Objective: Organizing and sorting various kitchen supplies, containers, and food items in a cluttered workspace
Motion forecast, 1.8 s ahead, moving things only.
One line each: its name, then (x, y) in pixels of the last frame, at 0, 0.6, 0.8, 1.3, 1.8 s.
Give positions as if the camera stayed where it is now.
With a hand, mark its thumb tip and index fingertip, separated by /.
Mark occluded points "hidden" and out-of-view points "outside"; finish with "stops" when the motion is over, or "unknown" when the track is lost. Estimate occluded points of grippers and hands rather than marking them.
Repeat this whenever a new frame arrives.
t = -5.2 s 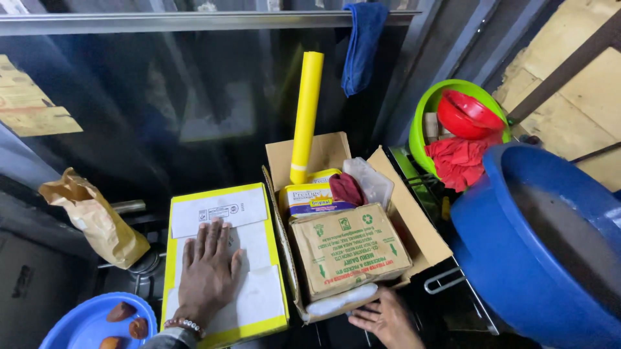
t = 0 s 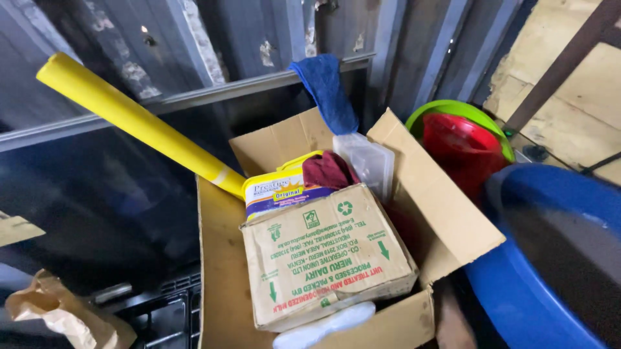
open cardboard box of supplies: (335, 242) (329, 259) (334, 262) (320, 281) (320, 281)
right hand: (462, 312)/(431, 283) (450, 228)/(428, 210) (450, 223)/(436, 207) (483, 272)/(458, 264) outside

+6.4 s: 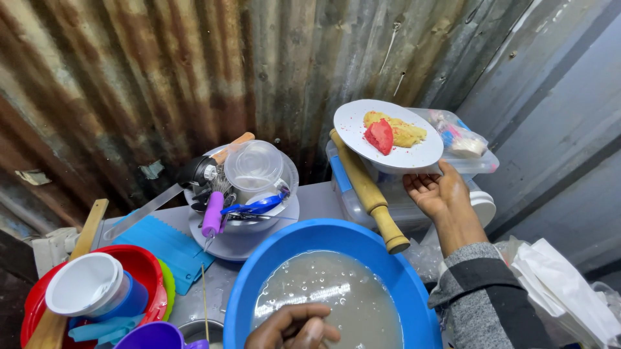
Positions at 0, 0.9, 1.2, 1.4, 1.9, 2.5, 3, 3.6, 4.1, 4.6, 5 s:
white plate with cake pieces: (388, 135) (395, 145) (392, 130) (387, 122) (393, 120) (393, 148) (349, 164) (354, 179) (353, 178) (367, 180) (367, 180)
clear storage box with blue latches: (451, 150) (458, 154) (461, 154) (476, 143) (545, 156) (590, 171) (589, 172) (587, 169) (594, 182) outside outside
right hand: (442, 156)/(427, 165) (454, 156)/(445, 168) (463, 154)/(458, 163) (487, 144)/(485, 154) (583, 167)/(580, 166) outside outside outside outside outside outside

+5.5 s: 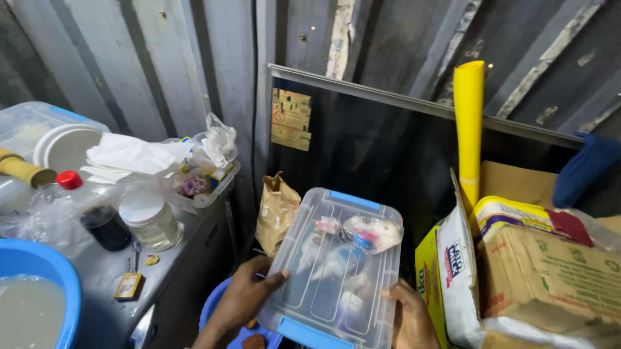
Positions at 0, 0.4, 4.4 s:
clear storage box with blue latches: (335, 269) (384, 290) (329, 317)
left hand: (286, 272)/(288, 271) (319, 308)/(319, 307) unknown
right hand: (385, 289)/(378, 279) (396, 311)/(394, 316) unknown

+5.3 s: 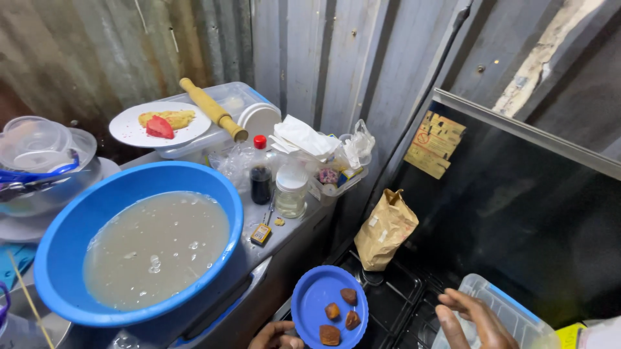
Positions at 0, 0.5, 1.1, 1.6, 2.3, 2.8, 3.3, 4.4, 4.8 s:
left hand: (300, 340)/(296, 327) (291, 254)/(289, 234) (293, 190)/(276, 152) (244, 223)/(233, 195) (246, 235)/(232, 204) (103, 235)/(85, 203) outside outside outside
right hand: (444, 305)/(445, 287) (348, 250)/(347, 246) (359, 198)/(343, 208) unknown

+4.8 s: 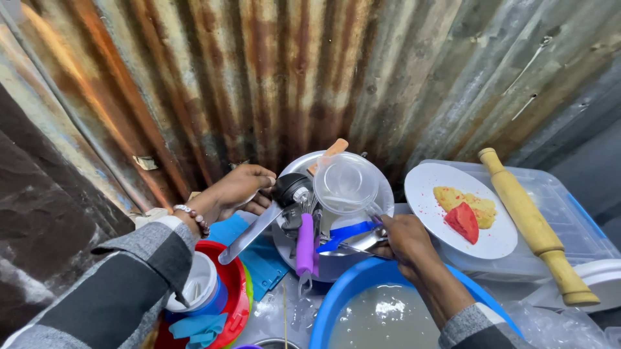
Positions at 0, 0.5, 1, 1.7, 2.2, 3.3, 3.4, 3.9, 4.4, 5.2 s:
metal bowl of utensils: (333, 206) (352, 192) (411, 202) (436, 210) (453, 207) (515, 216) (499, 211) (365, 222) (326, 226) (325, 236)
white cake turntable: (315, 252) (315, 252) (319, 232) (319, 223) (308, 190) (316, 200) (281, 191) (141, 140) (120, 127) (195, 131)
left hand: (276, 182)/(278, 182) (279, 161)/(287, 169) (280, 230)/(272, 230) (264, 208)/(273, 210) (248, 179)/(265, 177) (263, 196)/(256, 180) (238, 178)/(228, 163) (91, 124)/(65, 116) (77, 135)/(36, 131) (150, 150)/(117, 137)
right hand: (377, 215)/(374, 230) (400, 202)/(396, 218) (458, 202)/(452, 229) (490, 225)/(485, 238) (509, 221)/(494, 229) (582, 234)/(567, 242) (558, 233)/(545, 241) (411, 218)/(418, 233) (369, 221)/(365, 227) (388, 218)/(380, 226)

